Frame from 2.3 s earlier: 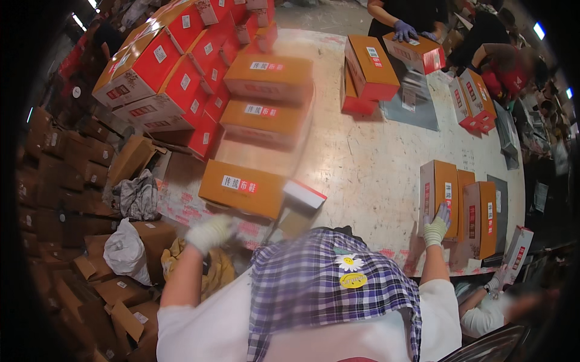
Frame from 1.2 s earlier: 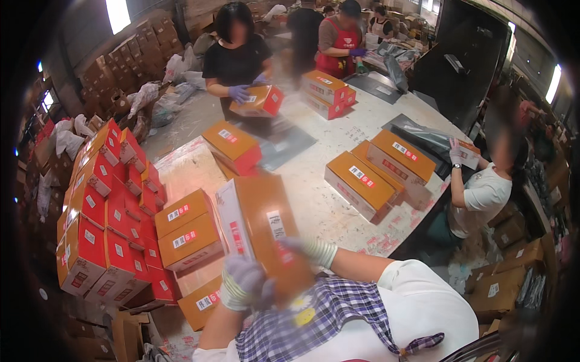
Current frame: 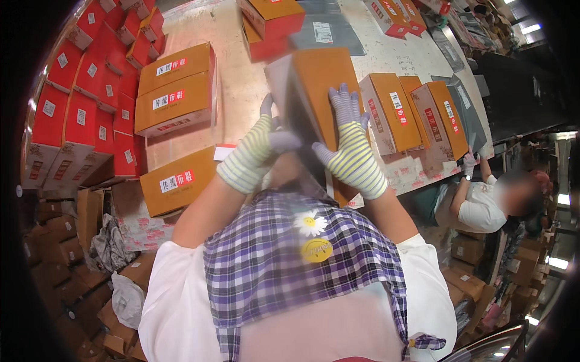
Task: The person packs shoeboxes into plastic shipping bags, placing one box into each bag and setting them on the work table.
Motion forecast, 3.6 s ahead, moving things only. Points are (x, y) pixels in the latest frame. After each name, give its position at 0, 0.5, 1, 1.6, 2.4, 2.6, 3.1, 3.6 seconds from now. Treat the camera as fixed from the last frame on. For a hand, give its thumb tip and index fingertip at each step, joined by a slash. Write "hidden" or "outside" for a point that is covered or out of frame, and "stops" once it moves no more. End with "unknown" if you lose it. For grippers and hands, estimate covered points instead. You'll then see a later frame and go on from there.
orange shoebox: (315, 116) (287, 115) (345, 128) (359, 132) stops
orange shoebox: (175, 106) (175, 106) (175, 106) (171, 106) (287, 119) (305, 128) (345, 117) (384, 116)
left hand: (296, 140)/(281, 91) (312, 139)/(276, 106) (248, 114)/(234, 91) (188, 119)/(180, 114) (269, 134)/(260, 106) (296, 148)/(282, 119) (337, 157)/(323, 108) (194, 93)/(180, 84)
right hand: (318, 146)/(333, 91) (325, 148)/(332, 96) (344, 141)/(360, 114) (355, 134)/(373, 115) (317, 126)/(316, 104) (302, 157)/(318, 109) (352, 151)/(373, 101) (380, 138)/(396, 111)

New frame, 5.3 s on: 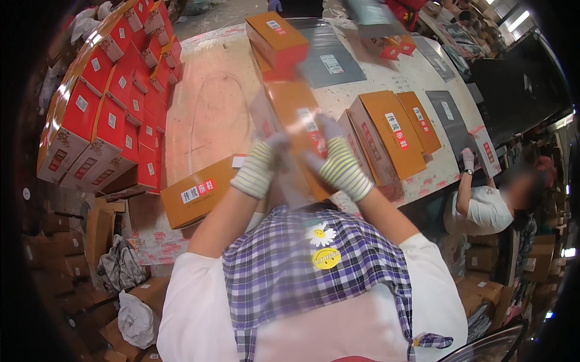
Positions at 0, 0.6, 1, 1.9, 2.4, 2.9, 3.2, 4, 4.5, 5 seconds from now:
orange shoebox: (292, 140) (316, 138) (331, 152) (326, 155) stops
torn orange shoebox: (201, 192) (201, 192) (201, 192) (213, 203) (194, 201) (203, 201) (201, 204) (220, 210) (239, 206) (238, 207)
torn shoebox end piece: (239, 163) (239, 163) (239, 163) (239, 163) (239, 163) (239, 163) (204, 130) (275, 139) (254, 171) (260, 171)
clear plastic strap loop: (220, 100) (220, 100) (220, 100) (217, 152) (223, 151) (202, 191) stops
left hand: (289, 141)/(274, 121) (310, 154)/(281, 119) (320, 171)/(312, 149) (220, 230)/(196, 188) (211, 225)/(177, 196) (212, 246)/(183, 206) (205, 246)/(181, 203) (206, 228)/(212, 202) (232, 218)/(221, 195) (246, 228)/(224, 191)
right hand: (309, 149)/(324, 113) (339, 166)/(343, 122) (333, 169)/(339, 139) (222, 158)/(221, 153) (304, 107)/(301, 102) (285, 111)/(283, 87) (233, 123)/(215, 102) (283, 121)/(273, 123) (271, 134)/(265, 142) (284, 176)/(261, 137)

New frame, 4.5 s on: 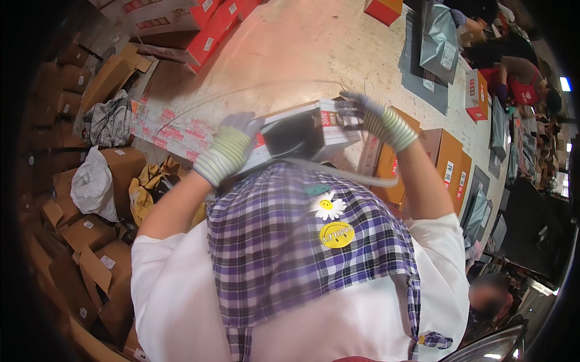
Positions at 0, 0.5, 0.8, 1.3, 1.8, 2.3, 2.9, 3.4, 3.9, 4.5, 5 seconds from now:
torn orange shoebox: (275, 140) (273, 141) (272, 141) (268, 146) (270, 142) (277, 146) (280, 155) (281, 160) (286, 164) stops
torn shoebox end piece: (339, 125) (332, 125) (308, 140) (297, 144) (301, 139) (312, 143) (316, 154) (317, 159) (329, 160) stops
left hand: (256, 146)/(261, 117) (262, 163)/(266, 115) (264, 162)/(262, 112) (259, 164)/(254, 113) (272, 163)/(266, 110) (284, 167)/(274, 117) (274, 153)/(277, 128) (272, 162)/(282, 148) (272, 161)/(282, 147) (306, 146)/(299, 132) (302, 151)/(302, 127)
right hand: (357, 97)/(340, 98) (331, 140)/(337, 91) (312, 134)/(302, 104) (299, 150)/(288, 114) (288, 151)/(287, 115) (313, 136)/(327, 103) (322, 117)/(315, 110) (318, 128)/(312, 125) (356, 121)/(345, 117) (323, 124)/(331, 116) (322, 142)/(337, 121)

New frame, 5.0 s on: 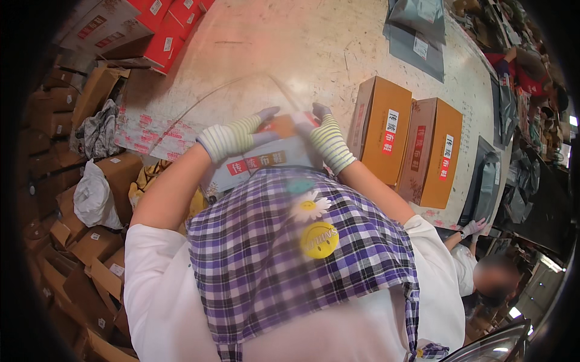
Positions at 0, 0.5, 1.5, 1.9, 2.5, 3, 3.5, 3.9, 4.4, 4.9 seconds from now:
torn orange shoebox: (261, 158) (266, 159) (264, 155) (253, 153) (257, 146) (257, 148) (249, 146) (253, 137) (253, 136) (255, 132)
torn shoebox end piece: (299, 148) (297, 156) (335, 145) (328, 138) (322, 135) (296, 144) (288, 135) (270, 117) (267, 115) (272, 112)
left hand: (276, 139)/(276, 112) (275, 155)/(277, 120) (270, 142)/(272, 128) (266, 130)/(266, 127) (264, 130)/(257, 120) (261, 130)/(263, 113) (249, 121)/(255, 110) (256, 128)/(236, 90) (254, 136)/(230, 88) (257, 147)/(235, 94)
right hand: (298, 126)/(315, 101) (303, 124)/(316, 106) (339, 119)/(335, 101) (328, 107)/(329, 96) (329, 95)/(328, 102) (302, 99)/(307, 96) (308, 143)/(314, 95) (293, 135)/(294, 89) (295, 127)/(295, 95) (295, 122)/(289, 87)

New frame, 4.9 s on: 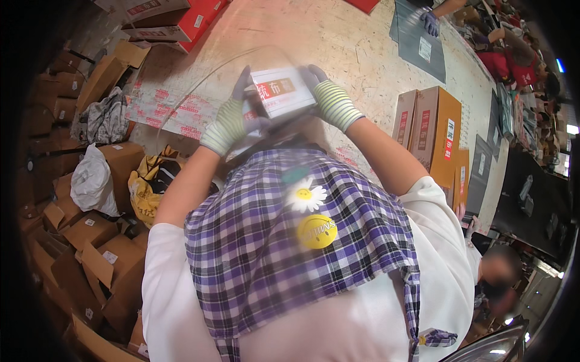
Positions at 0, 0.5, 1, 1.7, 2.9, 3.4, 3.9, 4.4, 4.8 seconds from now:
left hand: (267, 125)/(248, 71) (274, 126)/(267, 85) (272, 123)/(264, 83) (271, 125)/(267, 97) (267, 127)/(272, 99) (261, 123)/(269, 99) (262, 124)/(267, 98) (272, 130)/(276, 95) (276, 131)/(281, 94)
right hand: (306, 104)/(301, 69) (312, 99)/(306, 70) (309, 98)/(303, 68) (309, 111)/(298, 81) (314, 109)/(301, 85) (304, 108)/(297, 84) (305, 110)/(296, 79) (309, 111)/(302, 81) (308, 112)/(303, 82)

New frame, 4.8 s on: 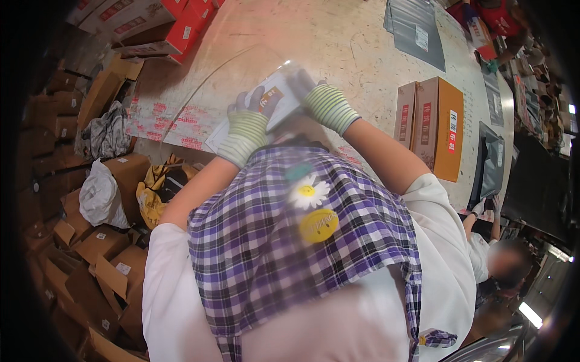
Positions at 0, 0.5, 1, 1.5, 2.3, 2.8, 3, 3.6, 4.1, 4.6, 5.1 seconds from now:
torn orange shoebox: (259, 110) (254, 119) (265, 128) (281, 130) (524, 182) (494, 198) (488, 195) (511, 178) (511, 178) hidden hidden
torn shoebox end piece: (281, 96) (273, 104) (299, 123) hidden hidden hidden hidden hidden hidden hidden hidden
clear plastic strap loop: (227, 62) (227, 62) (227, 62) (227, 62) (227, 62) (227, 62) (227, 62) (227, 62) (245, 77) (257, 91) (179, 239)
left hand: (276, 133)/(277, 97) (243, 121)/(238, 104) (203, 124)/(233, 121) (223, 119)/(239, 123) (508, 86)/(493, 90) (491, 139)/(474, 139) (492, 141)/(468, 132) (476, 91)/(460, 71) (267, 81)/(258, 62) (291, 54)/(294, 60) (140, 269)/(140, 271)
right hand: (305, 112)/(297, 83) (278, 96)/(284, 60) (306, 124)/(318, 102) (336, 124)/(337, 121) (512, 204)/(501, 183) (486, 223)/(478, 208) (472, 218)/(467, 208) (480, 200)/(477, 191) (484, 117)/(490, 108) (288, 93)/(297, 59) (252, 159)/(250, 159)

